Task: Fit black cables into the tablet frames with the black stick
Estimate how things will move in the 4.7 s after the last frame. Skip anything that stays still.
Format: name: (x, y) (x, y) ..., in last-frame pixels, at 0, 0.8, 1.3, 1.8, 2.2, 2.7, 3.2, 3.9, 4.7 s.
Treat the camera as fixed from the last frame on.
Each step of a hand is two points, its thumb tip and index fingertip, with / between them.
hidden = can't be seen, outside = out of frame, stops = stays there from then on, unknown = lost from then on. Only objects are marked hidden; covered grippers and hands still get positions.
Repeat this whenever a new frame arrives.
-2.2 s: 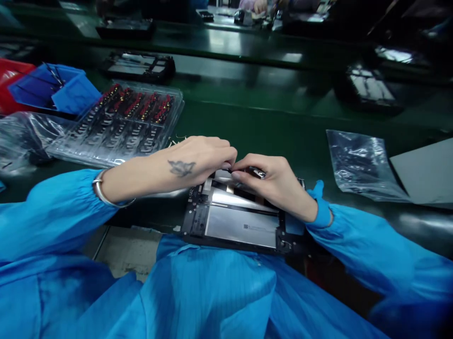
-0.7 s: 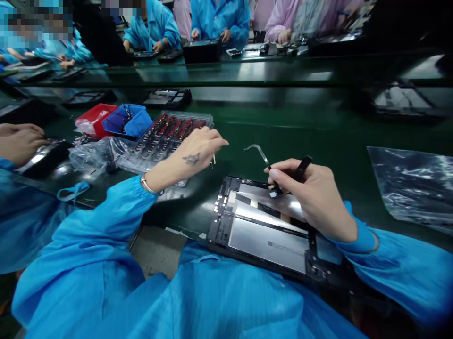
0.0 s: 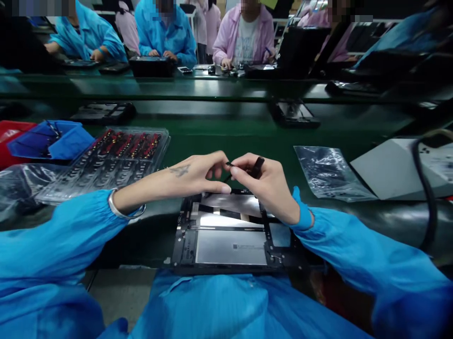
black stick tool: (257, 167) (262, 174) (263, 180) (263, 186) (278, 183) (260, 183) (269, 191) (273, 196) (273, 197)
black flex cable: (229, 165) (232, 179) (224, 194) (215, 208) (233, 175) (219, 162) (233, 191) (244, 200) (245, 201)
left hand: (230, 185)/(223, 177) (231, 165)/(226, 169) (131, 274)/(140, 268) (145, 269)/(155, 253) (232, 182)/(215, 193) (228, 169)/(234, 171) (213, 190)/(218, 184) (218, 201)/(229, 197) (220, 204)/(229, 200)
right hand: (229, 169)/(229, 171) (230, 175)/(229, 182) unknown

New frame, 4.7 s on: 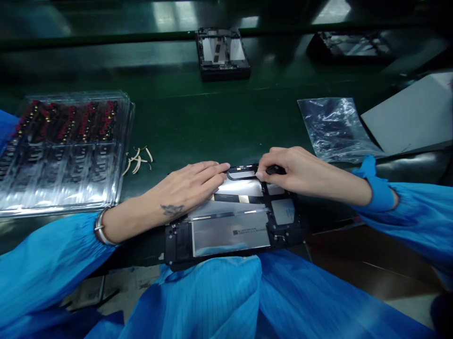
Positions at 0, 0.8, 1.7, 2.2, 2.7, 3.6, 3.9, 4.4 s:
black stick tool: (275, 170) (274, 171) (350, 214) (269, 263) (435, 232) (349, 178) (351, 176) (373, 252)
black flex cable: (241, 178) (242, 178) (250, 178) (249, 170) hidden hidden hidden hidden
black tablet frame with silver battery: (234, 215) (234, 215) (234, 215) (230, 215) (249, 213) (274, 159) (274, 156) (224, 194)
left hand: (213, 188)/(223, 181) (212, 188)/(229, 178) (234, 179)/(255, 174) (242, 163)/(244, 162) (246, 129)/(242, 128) (224, 133)/(211, 166) (221, 134)/(211, 166) (232, 153)/(223, 136)
right hand: (261, 175)/(260, 178) (260, 174)/(265, 179) (288, 192)/(257, 189) (255, 274)/(244, 224) (336, 228)/(321, 215) (315, 162)/(303, 143) (315, 160)/(306, 141) (290, 243)/(268, 236)

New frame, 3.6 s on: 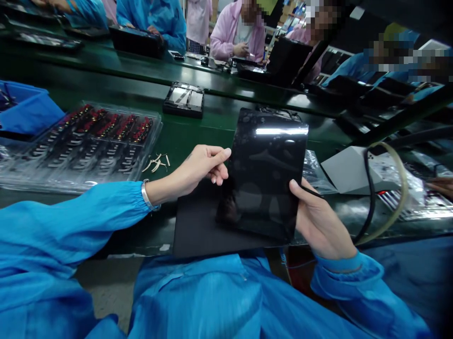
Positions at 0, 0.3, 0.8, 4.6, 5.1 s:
black stick tool: (310, 191) (311, 190) (314, 209) (343, 192) (345, 191)
black tablet frame with silver battery: (265, 175) (265, 174) (229, 192) (239, 107) (239, 107)
left hand: (236, 150)/(224, 171) (233, 151)/(224, 170) (240, 163)/(233, 154) unknown
right hand: (290, 179)/(283, 168) (290, 177)/(285, 168) (275, 219)/(264, 201) (335, 187)/(327, 186) (335, 186)/(328, 185)

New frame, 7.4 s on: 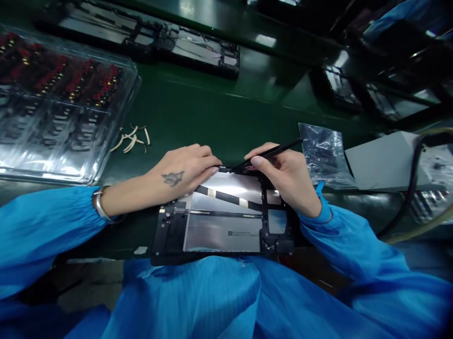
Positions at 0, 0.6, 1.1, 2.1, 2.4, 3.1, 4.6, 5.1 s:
black stick tool: (268, 154) (267, 155) (266, 154) hidden hidden (234, 179) hidden (259, 149)
black flex cable: hidden hidden hidden hidden (33, 57) (131, 34) (215, 166) (221, 155)
left hand: (217, 169)/(219, 168) (217, 168)/(218, 167) (216, 168)/(217, 166) (42, 44)/(60, 51) (25, 61)/(27, 53) (80, 41)/(123, 68) (193, 153)/(194, 159) (115, 131)/(139, 131)

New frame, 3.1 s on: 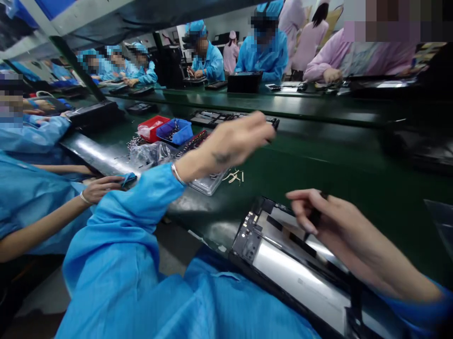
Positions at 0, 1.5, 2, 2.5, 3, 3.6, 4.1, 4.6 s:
black stick tool: (316, 213) hidden (343, 202) (367, 194) (385, 199) (384, 223) hidden hidden
black flex cable: (272, 139) (297, 205) (305, 198) (318, 179) (330, 185) (328, 206) hidden hidden
left hand: (256, 143)/(260, 148) (284, 190)/(279, 196) (233, 170)/(242, 172) (326, 194)/(307, 202) (324, 186)/(325, 182) (330, 190)/(315, 193) (199, 237)/(205, 236) (212, 241)/(224, 236)

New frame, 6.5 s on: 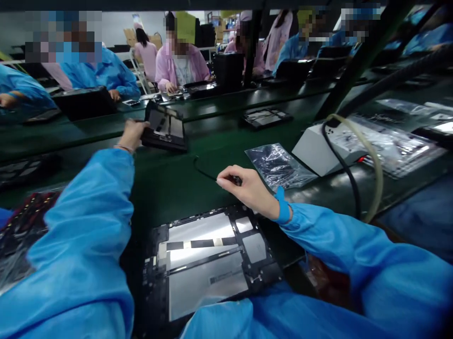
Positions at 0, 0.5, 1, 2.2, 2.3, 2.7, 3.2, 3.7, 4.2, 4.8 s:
black stick tool: (236, 180) (229, 196) (242, 209) (239, 206) (238, 206) (240, 204) (238, 207) (238, 209) (237, 209) (228, 314)
black flex cable: (205, 172) (199, 199) (219, 222) (218, 221) (217, 220) (217, 219) (217, 220) (217, 220) (222, 219) (218, 218)
black tablet frame on foam pad: (165, 127) (195, 172) (190, 180) stops
left hand: (165, 122)/(162, 119) (182, 157)/(186, 156) (182, 211)/(194, 202) (190, 236)/(202, 225) (190, 236)/(202, 226) (190, 238)/(207, 222) (188, 237)/(205, 221) (191, 235)/(207, 222) (200, 224)/(218, 215) (213, 210)/(210, 215)
right hand: (219, 181)/(220, 184) (216, 203)/(221, 208) (230, 218)/(234, 222) (230, 217)/(238, 219) (231, 216)/(238, 220) (225, 214)/(235, 218) (230, 213)/(239, 218) (230, 214)/(239, 217) (230, 210)/(236, 213) outside/(197, 290)

